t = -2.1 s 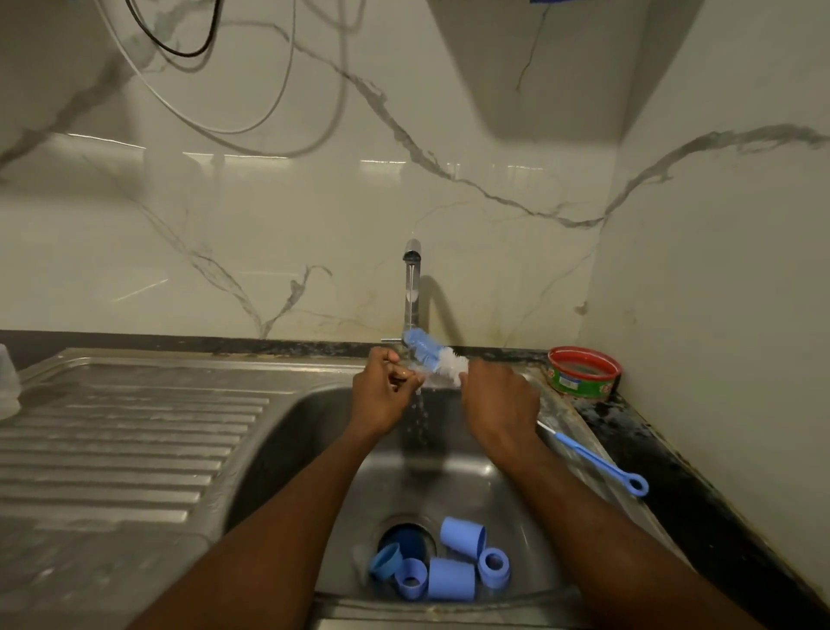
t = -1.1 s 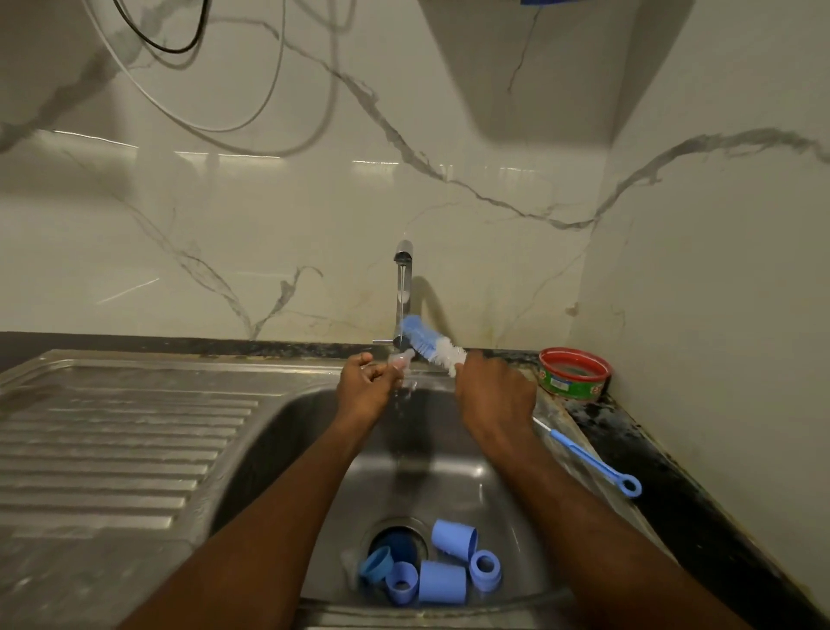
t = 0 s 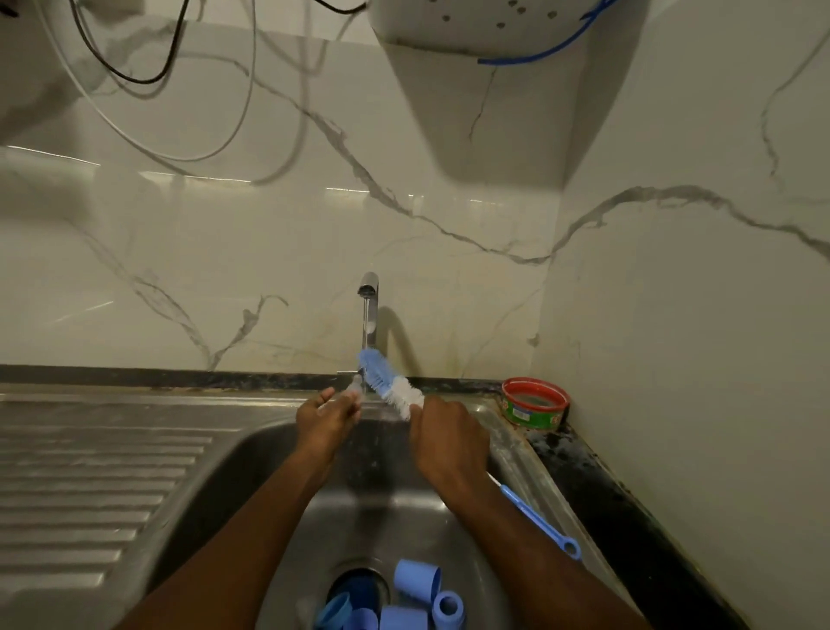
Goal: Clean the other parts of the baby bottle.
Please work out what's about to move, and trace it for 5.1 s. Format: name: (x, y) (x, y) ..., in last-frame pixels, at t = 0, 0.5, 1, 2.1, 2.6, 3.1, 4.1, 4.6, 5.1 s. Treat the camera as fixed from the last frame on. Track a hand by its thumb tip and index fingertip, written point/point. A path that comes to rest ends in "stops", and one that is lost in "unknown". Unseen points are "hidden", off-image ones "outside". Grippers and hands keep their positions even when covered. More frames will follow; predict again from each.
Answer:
blue and white bottle brush: (397, 388) (409, 406) (422, 412) (408, 434) (408, 427) (421, 432) (407, 425) (407, 429) (415, 432)
clear bottle nipple: (353, 391) (357, 401) (361, 413) (344, 423) (353, 421) hidden hidden hidden hidden
left hand: (356, 394)/(351, 394) (348, 398)/(345, 389) (373, 420)/(362, 404) (351, 428)/(348, 420) (359, 429)/(363, 416) (375, 431)/(378, 415) (369, 434)/(371, 418) (371, 436)/(372, 417) (369, 431)/(371, 411)
right hand: (415, 412)/(427, 408) (434, 419)/(440, 419) (444, 421)/(451, 422) (428, 429)/(442, 417) (428, 423)/(437, 410) (430, 435)/(452, 423) (419, 425)/(432, 415) (416, 452)/(422, 413) (428, 423)/(438, 439)

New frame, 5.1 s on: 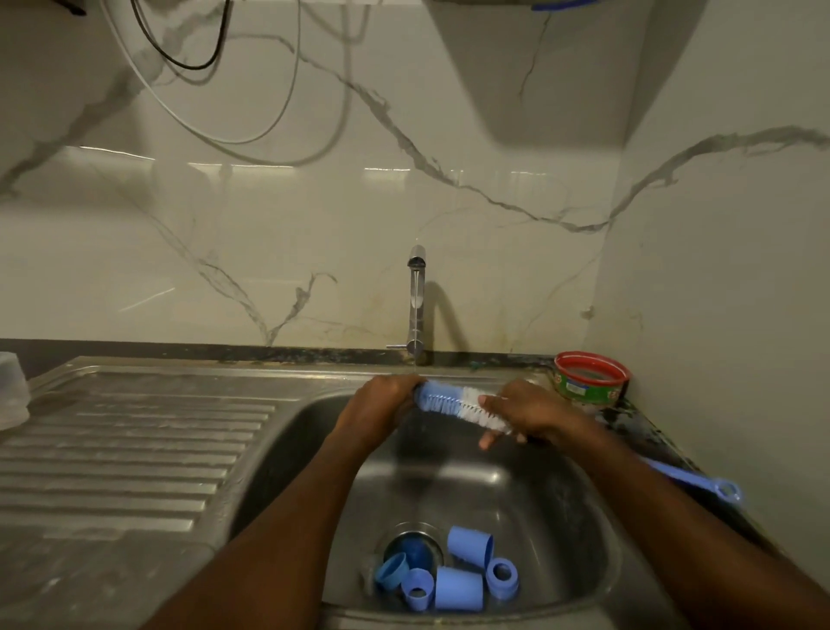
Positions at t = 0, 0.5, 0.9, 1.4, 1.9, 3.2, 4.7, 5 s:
blue and white bottle brush: (467, 404) (459, 402) (457, 392) (464, 403) (465, 404) (458, 413) (190, 395) (28, 417)
left hand: (420, 403)/(421, 383) (417, 404)/(418, 390) (423, 397)/(421, 381) (418, 398)/(417, 385) (414, 387)/(418, 375) (402, 390)/(395, 380) (119, 419)/(105, 403) outside
right hand: (480, 395)/(490, 411) (471, 396)/(481, 390) (469, 420)/(472, 377) (476, 408)/(490, 416) (481, 398)/(481, 406) (475, 419)/(482, 406) (196, 400)/(220, 397) (50, 416)/(73, 408)

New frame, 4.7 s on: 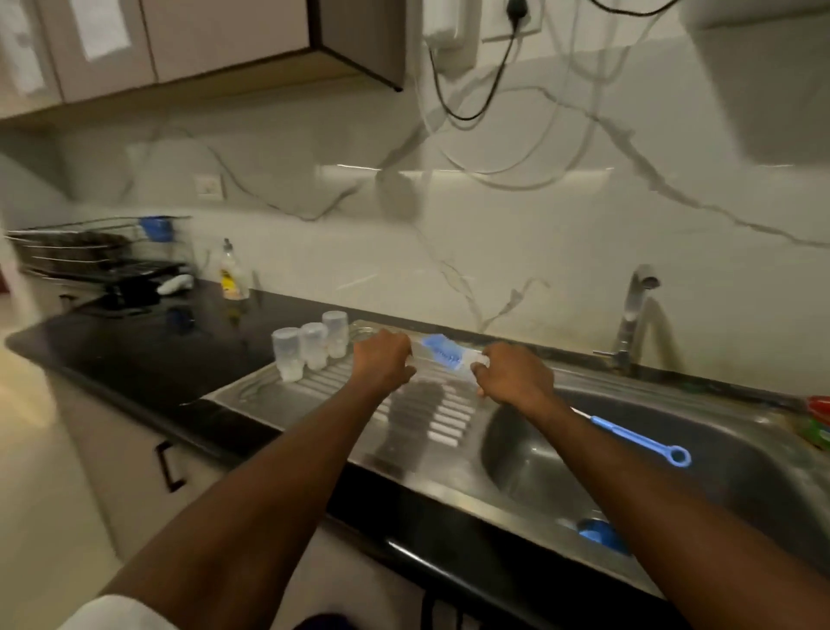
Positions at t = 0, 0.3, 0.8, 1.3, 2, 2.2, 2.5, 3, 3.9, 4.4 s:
blue and white bottle brush: (466, 359) (377, 353) (379, 364) (494, 372) (641, 457) (647, 464) (671, 473) (665, 468) (670, 467) (672, 462)
clear bottle nipple: (563, 530) (563, 530) (563, 530) (563, 530) (563, 530) (566, 529) (613, 424) (614, 405) (627, 400) (618, 422)
left hand: (415, 365)/(406, 353) (325, 359)/(319, 347) (325, 366)/(322, 354) (452, 377)/(446, 362) (563, 523)/(553, 507) (569, 518)/(555, 508) (608, 428)/(601, 429) (620, 416)/(609, 396) (630, 403)/(634, 385) (626, 426)/(616, 409)
right hand: (472, 363)/(480, 364) (389, 355)/(394, 353) (390, 367)/(396, 362) (506, 377)/(511, 376) (660, 457)/(664, 447) (671, 466)/(675, 456) (696, 470)/(698, 459) (690, 465)/(692, 452) (694, 460)/(699, 449) (696, 460)/(701, 449)

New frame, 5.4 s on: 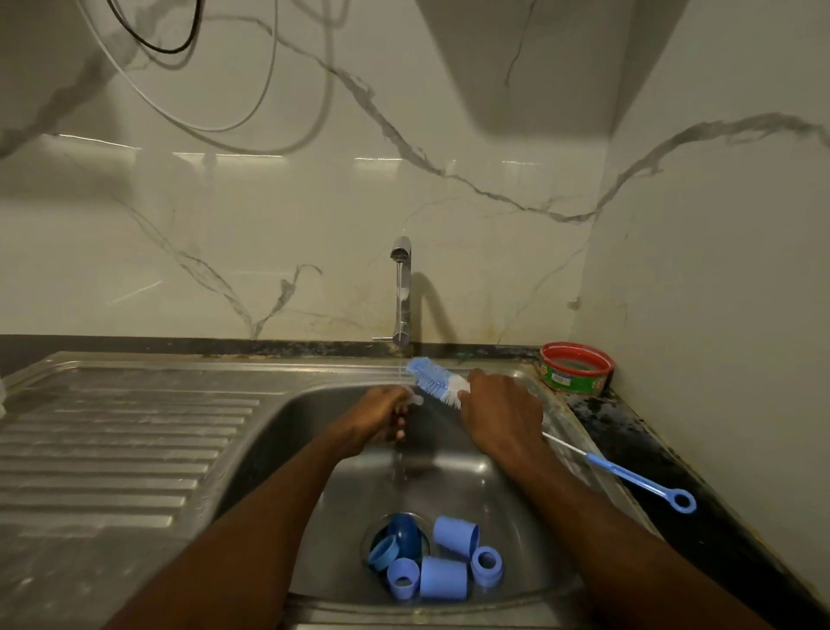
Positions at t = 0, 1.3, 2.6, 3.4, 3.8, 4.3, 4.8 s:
blue and white bottle brush: (449, 386) (449, 369) (449, 352) (425, 368) (425, 372) (429, 379) (442, 379)
clear bottle nipple: (411, 399) (410, 381) (404, 369) (403, 374) (405, 381) (396, 379) (405, 377)
left hand: (411, 392)/(415, 405) (411, 379)/(411, 379) (398, 373)/(406, 378) (404, 375)/(419, 378) (403, 373)/(419, 377) (396, 370)/(401, 375) (411, 382)/(410, 383)
right hand: (462, 394)/(470, 383) (459, 387)/(468, 369) (458, 372)/(472, 351) (438, 385)/(448, 370) (436, 389)/(444, 374) (442, 396)/(449, 379) (456, 395)/(459, 382)

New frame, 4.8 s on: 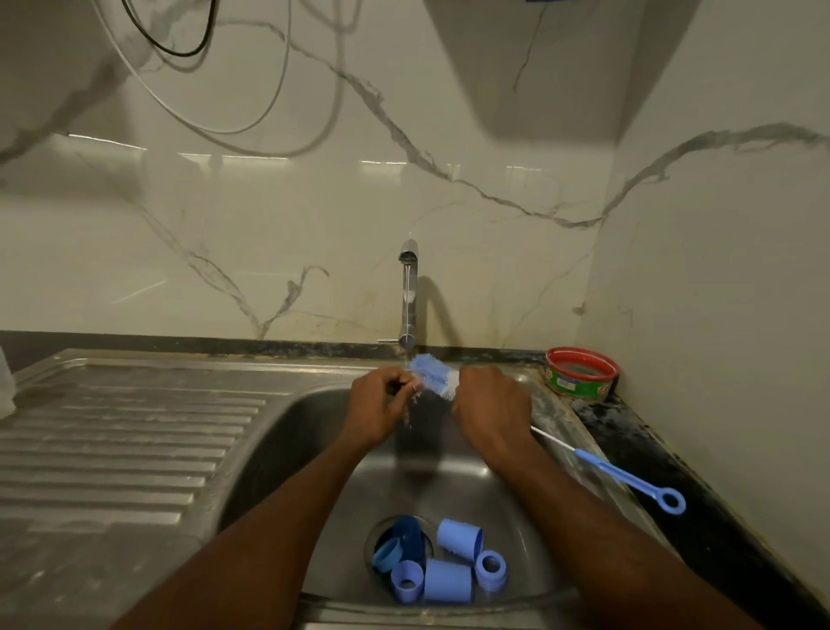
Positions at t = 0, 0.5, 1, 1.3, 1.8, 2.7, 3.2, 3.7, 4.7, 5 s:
blue and white bottle brush: (449, 382) (448, 372) (446, 372) (458, 369) (444, 364) (462, 363) (460, 376) (460, 377) (470, 389) (451, 396)
clear bottle nipple: (411, 379) (411, 373) (410, 377) (419, 370) (401, 367) (408, 373) (409, 386) (411, 380) (409, 391) (397, 390)
left hand: (417, 384)/(416, 385) (410, 380)/(408, 377) (410, 385)/(413, 377) (410, 379)/(414, 371) (395, 370)/(404, 374) (410, 372)/(415, 376) (406, 374)/(405, 382) (422, 381)/(411, 369) (405, 404)/(412, 384) (407, 393)/(408, 377)
right hand: (462, 398)/(465, 385) (455, 387)/(466, 366) (451, 387)/(465, 369) (465, 382)/(477, 367) (454, 389)/(468, 367) (476, 388)/(487, 367) (480, 388)/(481, 377) (466, 391)/(478, 371) (472, 385)/(488, 378) (454, 393)/(462, 381)

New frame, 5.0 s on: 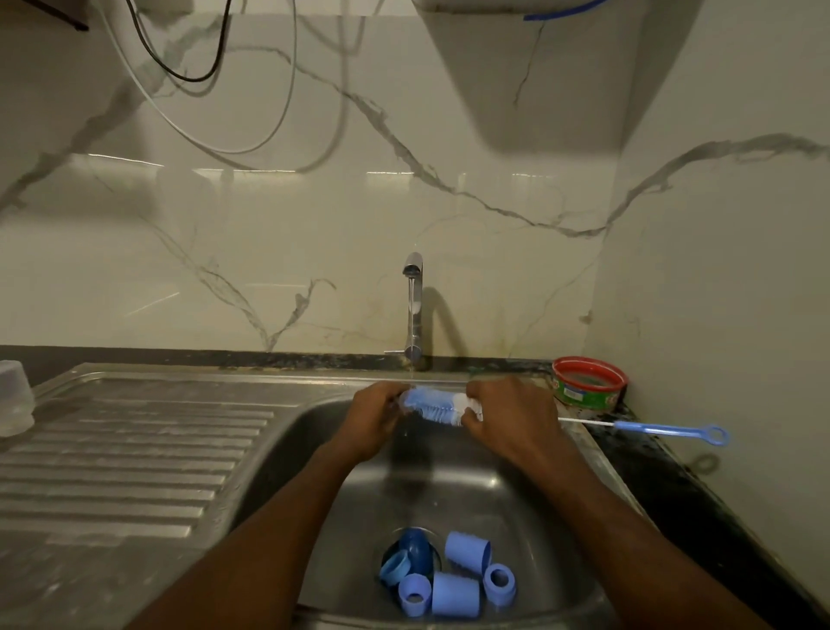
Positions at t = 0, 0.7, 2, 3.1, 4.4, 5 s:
left hand: (413, 405)/(414, 388) (421, 415)/(420, 400) (411, 415)/(412, 403) (412, 417)/(411, 396) (418, 424)/(419, 404) (416, 416)/(416, 397)
right hand: (459, 405)/(467, 393) (465, 420)/(480, 422) (467, 411)/(477, 418) (459, 430)/(453, 386) (453, 404)/(469, 387) (474, 422)/(494, 425)

